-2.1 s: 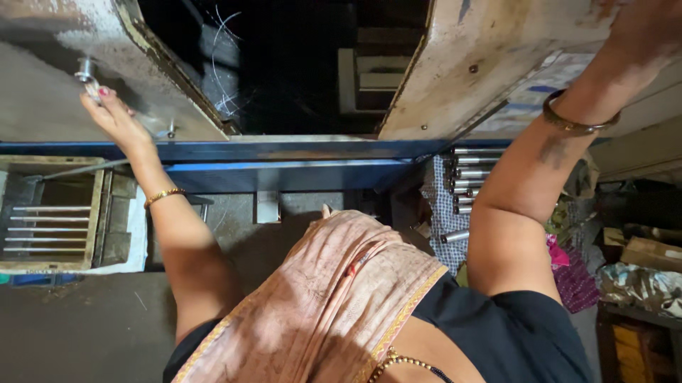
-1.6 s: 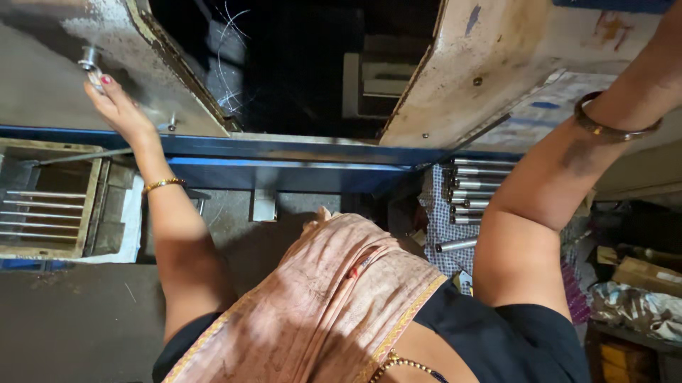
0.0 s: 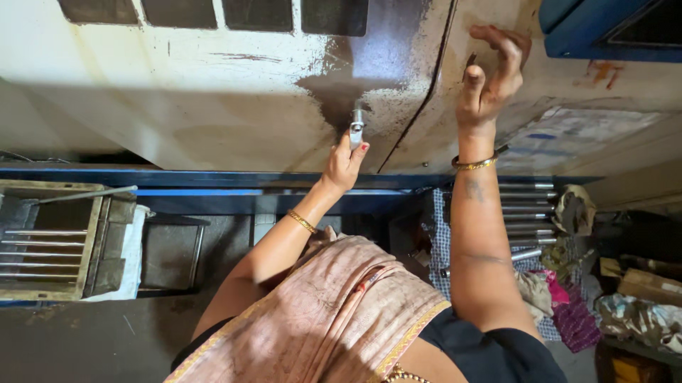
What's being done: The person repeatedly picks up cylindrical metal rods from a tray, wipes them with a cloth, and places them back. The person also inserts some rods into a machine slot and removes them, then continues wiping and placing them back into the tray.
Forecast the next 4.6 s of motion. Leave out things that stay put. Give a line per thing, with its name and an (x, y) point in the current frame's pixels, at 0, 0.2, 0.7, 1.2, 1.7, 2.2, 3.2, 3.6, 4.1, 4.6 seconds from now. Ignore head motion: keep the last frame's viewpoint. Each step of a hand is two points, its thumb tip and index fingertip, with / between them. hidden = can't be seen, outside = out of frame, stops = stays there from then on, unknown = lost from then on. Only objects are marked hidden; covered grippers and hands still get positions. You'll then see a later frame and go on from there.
beige sliding machine door with handle: (250, 85) (250, 87) (238, 124) stops
cream and pink floral rag: (538, 292) (538, 292) (538, 292) (538, 292) (538, 292) (529, 297) (614, 294) (464, 253) (464, 272) (418, 224)
shiny hollow steel rod: (520, 255) (520, 255) (520, 255) (520, 255) (520, 255) (520, 255) (520, 255) (520, 255) (520, 255) (492, 266)
left hand: (366, 144)/(361, 132) (365, 144)/(360, 135) (346, 183)/(339, 162) (324, 233)/(332, 225) (378, 274)/(389, 269) (419, 260)/(425, 258) (464, 252)/(470, 248) (479, 248)/(486, 240) (477, 254)/(479, 243) (414, 218)/(415, 209)

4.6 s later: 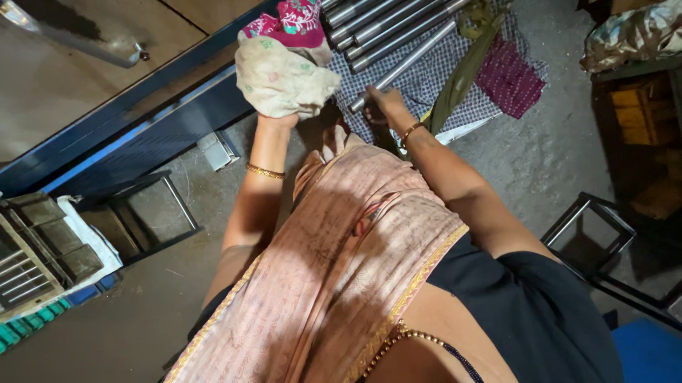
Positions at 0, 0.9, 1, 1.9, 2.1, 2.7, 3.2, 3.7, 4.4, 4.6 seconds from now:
cream and pink floral rag: (285, 66) (312, 81) (321, 80) (295, 83) (284, 89) (233, 49) (236, 43) (269, 30) (317, 60) (337, 74)
shiny hollow steel rod: (403, 66) (444, 68) (449, 65) (300, 96) (300, 98) (301, 90) (309, 72) (301, 51) (298, 29) (313, 41)
left hand: (282, 60)/(285, 48) (323, 69)/(329, 56) (331, 66)/(338, 53) (294, 63)/(295, 55) (274, 58)/(274, 52) (233, 12)/outside (225, 2)/outside (291, 26)/outside (342, 54)/(328, 24) (372, 70)/(365, 38)
right hand: (366, 81)/(365, 96) (422, 81)/(425, 89) (425, 88)/(430, 95) (355, 110)/(354, 103) (354, 114)/(354, 104) (361, 137)/(363, 126) (382, 102)/(382, 84) (372, 102)/(384, 84) (381, 85)/(375, 80) (463, 56)/(401, 20)

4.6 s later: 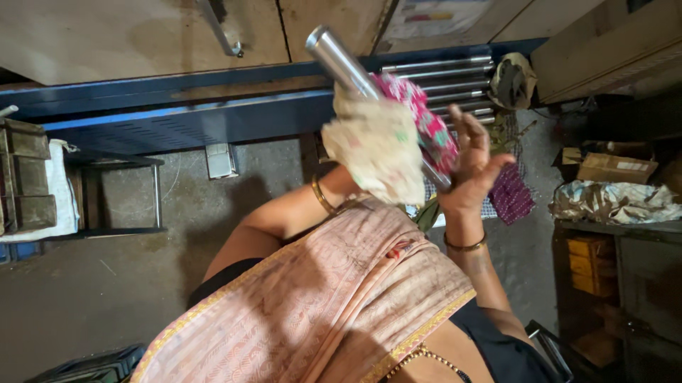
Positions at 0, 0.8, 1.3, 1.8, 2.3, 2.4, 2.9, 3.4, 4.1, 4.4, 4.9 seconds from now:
cream and pink floral rag: (386, 138) (392, 165) (431, 149) (386, 168) (398, 188) (428, 174) (378, 145) (415, 149) (400, 197) (410, 209) (404, 146)
shiny hollow steel rod: (378, 106) (379, 85) (400, 78) (343, 108) (328, 98) (315, 93) (349, 118) (320, 102) (327, 120) stops
left hand: (411, 147)/(415, 121) (392, 174)/(406, 154) (367, 173)/(382, 153) (345, 75)/(343, 101) (314, 54)/(315, 79) (285, 43)/(291, 70) (378, 111)/(364, 121) (316, 74)/(313, 92) (358, 132)/(336, 136) (349, 126)/(335, 134) (348, 113)/(342, 118)
right hand: (507, 158)/(462, 118) (393, 182)/(423, 122) (420, 163)/(442, 123) (389, 185)/(396, 152) (420, 187)/(413, 163) (437, 176)/(430, 157) (373, 137)/(393, 112) (406, 145)/(434, 116) (377, 202)/(375, 181) (405, 208)/(381, 195) (403, 157)/(423, 135)

